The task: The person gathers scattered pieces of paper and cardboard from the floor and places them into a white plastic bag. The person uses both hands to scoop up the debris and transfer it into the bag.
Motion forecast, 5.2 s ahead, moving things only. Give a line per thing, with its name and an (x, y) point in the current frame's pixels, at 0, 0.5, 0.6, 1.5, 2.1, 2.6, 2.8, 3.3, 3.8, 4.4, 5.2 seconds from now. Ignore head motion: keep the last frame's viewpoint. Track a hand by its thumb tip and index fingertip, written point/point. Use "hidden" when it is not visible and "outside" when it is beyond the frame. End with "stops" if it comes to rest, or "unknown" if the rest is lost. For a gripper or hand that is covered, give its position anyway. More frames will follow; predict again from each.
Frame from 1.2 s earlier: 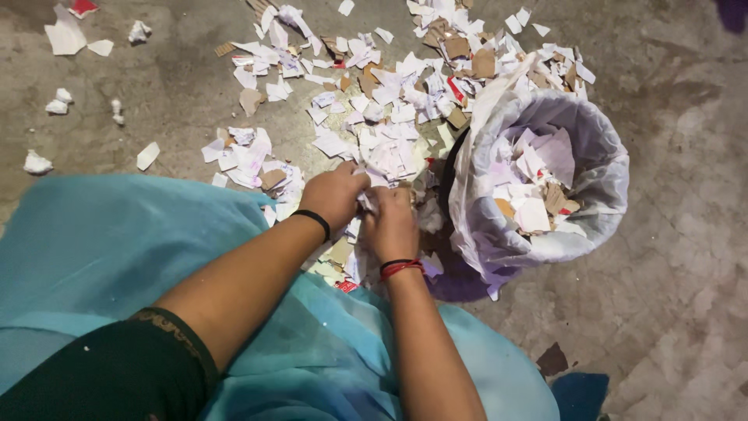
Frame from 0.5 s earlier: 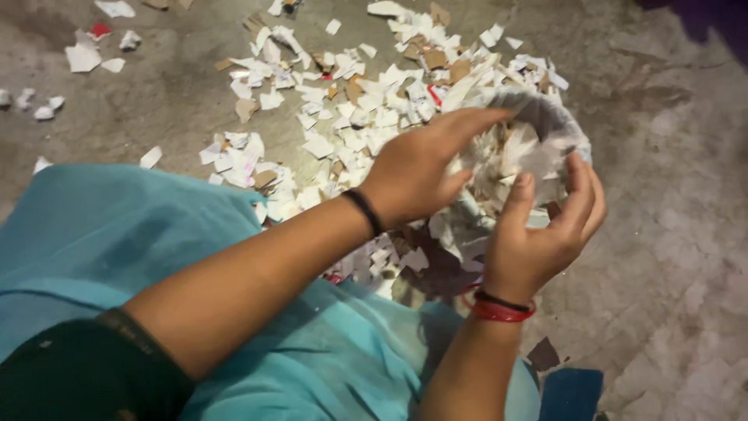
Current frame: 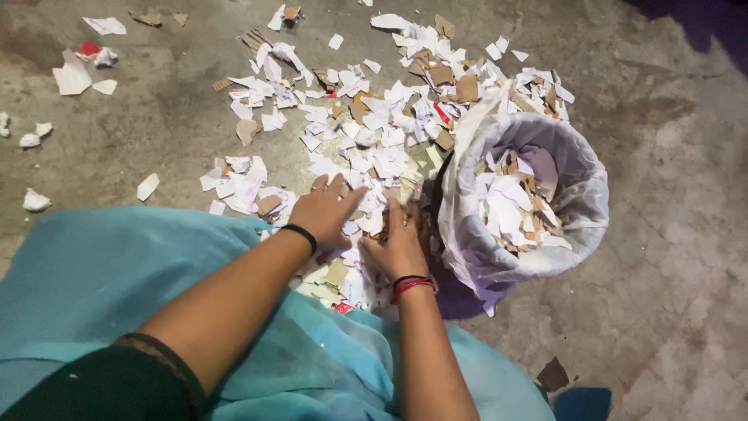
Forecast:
handful of paper and cardboard scraps: (367, 220) (387, 194) (404, 183) (524, 207) (524, 207) hidden hidden hidden hidden hidden hidden
handful of paper and cardboard scraps: hidden hidden hidden (357, 237) (374, 207) (535, 181) (536, 201) (536, 201) hidden hidden hidden
handful of paper and cardboard scraps: hidden hidden hidden hidden hidden hidden hidden (364, 228) (496, 191) (529, 210) (529, 210)
small pile of white paper scraps: (241, 185) (241, 185) (241, 185) (241, 185) (241, 185) (241, 185) (241, 185) (241, 185) (241, 185) (261, 186) hidden
left hand: (345, 247)/(365, 188) (375, 195)/(385, 184) (396, 186)/(407, 172) (323, 275)/(340, 222) (358, 209)/(363, 199) (512, 166)/(535, 110) (401, 173)/(410, 135) (353, 235)/(365, 217) (460, 197)/(510, 165) (298, 221)/(248, 153) (307, 158)/(260, 112)
right hand: (362, 240)/(392, 193) (394, 220)/(402, 188) (418, 212)/(431, 182) (343, 298)/(370, 231) (389, 226)/(396, 207) (551, 212)/(606, 187) (479, 202)/(493, 181) (361, 243)/(369, 214) (517, 205)/(533, 177) (353, 260)/(390, 200) (379, 202)/(417, 170)

